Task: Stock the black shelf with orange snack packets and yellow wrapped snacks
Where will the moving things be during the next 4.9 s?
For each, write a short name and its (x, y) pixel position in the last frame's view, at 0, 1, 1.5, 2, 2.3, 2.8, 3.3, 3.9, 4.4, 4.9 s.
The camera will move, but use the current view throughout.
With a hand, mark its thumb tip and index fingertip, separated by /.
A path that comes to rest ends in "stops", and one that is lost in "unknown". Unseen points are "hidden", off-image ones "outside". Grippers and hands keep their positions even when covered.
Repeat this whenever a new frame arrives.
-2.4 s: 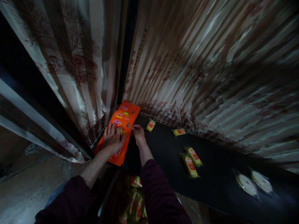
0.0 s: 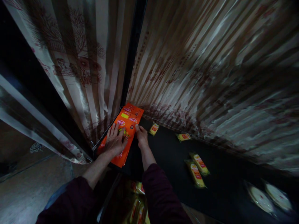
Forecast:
orange snack packet: (117, 139) (114, 151) (113, 148) stops
orange snack packet with yellow sticker: (131, 119) (130, 121) (130, 120) (134, 121) (136, 121) (141, 126) (145, 129) (143, 126) (139, 124) (141, 135)
left hand: (126, 137)/(125, 128) (125, 151)/(125, 139) (125, 146)/(122, 133) (125, 146)/(122, 134) (124, 145)/(121, 132) (124, 142)/(119, 130) (126, 141)/(121, 129) (132, 144)/(124, 127) (130, 139)/(124, 128) (131, 140)/(125, 127)
right hand: (137, 124)/(134, 128) (138, 124)/(136, 128) (136, 122)/(136, 125) (141, 123)/(139, 120) (143, 123)/(142, 121) (149, 127)/(148, 127) (147, 132)/(147, 132) (137, 129)/(140, 126) (142, 123)/(141, 123) (150, 130)/(147, 129)

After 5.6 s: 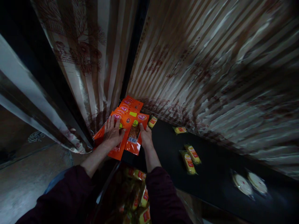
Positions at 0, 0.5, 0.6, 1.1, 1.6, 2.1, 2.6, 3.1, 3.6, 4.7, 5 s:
orange snack packet: (114, 135) (115, 138) (117, 136) (120, 170) (114, 159) (119, 157) (142, 154) (152, 152) (162, 157) stops
orange snack packet with yellow sticker: (135, 133) (130, 144) (129, 147) hidden hidden hidden hidden (168, 161) (185, 161) (165, 142) (150, 133)
orange snack packet: hidden hidden hidden hidden hidden hidden (125, 151) hidden hidden (150, 139) (150, 139)
left hand: (123, 129)/(119, 119) (121, 128)/(118, 119) (121, 128)/(118, 119) (120, 134)/(117, 131) (115, 130)/(114, 124) (113, 124)/(113, 122) (115, 127)/(117, 125) (146, 158)/(145, 145) (158, 165)/(156, 150) (161, 161)/(162, 140) (148, 141)/(149, 133)
right hand: (140, 123)/(139, 122) (124, 129)/(128, 124) (125, 129)/(130, 124) (134, 158)/(137, 151) (126, 147)/(129, 140) (130, 149)/(132, 143) (151, 149)/(151, 145) (167, 148)/(166, 148) (189, 153)/(185, 151) unknown

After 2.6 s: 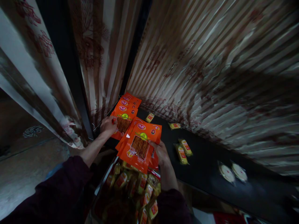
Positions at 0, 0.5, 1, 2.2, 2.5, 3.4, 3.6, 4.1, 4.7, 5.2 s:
orange snack packet: (141, 144) (150, 144) (158, 148) stops
orange snack packet with yellow sticker: hidden (164, 152) (179, 152) (162, 134) (148, 126) (124, 139) (121, 138) (124, 134) (122, 128) (122, 124)
orange snack packet: (125, 142) hidden hidden (149, 131) stops
orange snack packet: (120, 146) hidden hidden hidden hidden (142, 141) stops
left hand: (115, 121)/(117, 119) (144, 149)/(143, 138) (155, 156)/(153, 143) (158, 150)/(159, 132) (146, 133)/(148, 127) (125, 131)/(124, 130) (120, 128)/(120, 127) (118, 126)/(119, 128) (115, 121)/(115, 120) (115, 117)/(117, 115)
right hand: (149, 141)/(149, 137) (164, 140)/(162, 141) (183, 145)/(179, 143) unknown

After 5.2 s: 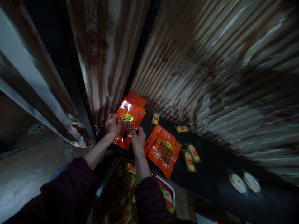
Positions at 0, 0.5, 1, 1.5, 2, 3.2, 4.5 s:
left hand: (118, 119)/(120, 116) (117, 117)/(119, 114) (118, 117)/(119, 111) (122, 123)/(122, 116) (126, 125)/(125, 116) (131, 131)/(131, 121) (159, 160)/(164, 149)
right hand: (134, 128)/(134, 131) (132, 126)/(132, 128) (132, 126)/(132, 128) (132, 126)/(132, 127) (131, 125)/(132, 125) (144, 151)/(141, 145) unknown

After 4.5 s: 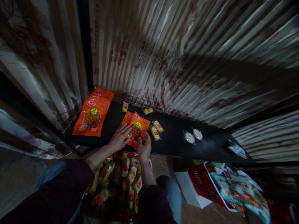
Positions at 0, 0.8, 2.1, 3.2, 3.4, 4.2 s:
orange snack packet: (136, 131) (129, 125) (96, 120) (93, 118) stops
left hand: (129, 138)/(132, 129) (118, 130)/(119, 119) (85, 119)/(87, 111) (83, 119)/(86, 113) (83, 118)/(85, 113) (86, 119)/(86, 112)

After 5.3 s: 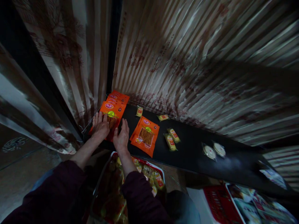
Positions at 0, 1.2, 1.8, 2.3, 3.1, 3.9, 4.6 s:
orange snack packet: (146, 136) (147, 135) (146, 135) (146, 137) (149, 135) (141, 135) (135, 133)
left hand: (108, 122)/(106, 114) (136, 142)/(138, 134) (140, 144)/(137, 131) (139, 144)/(139, 129) (136, 137)/(140, 127) (127, 134)/(132, 129) (124, 136)/(128, 131)
right hand: (118, 129)/(123, 119) (149, 146)/(154, 139) (149, 148)/(157, 139) (150, 149)/(156, 141) (156, 146)/(156, 139) (147, 145)/(148, 139) (139, 145)/(141, 136)

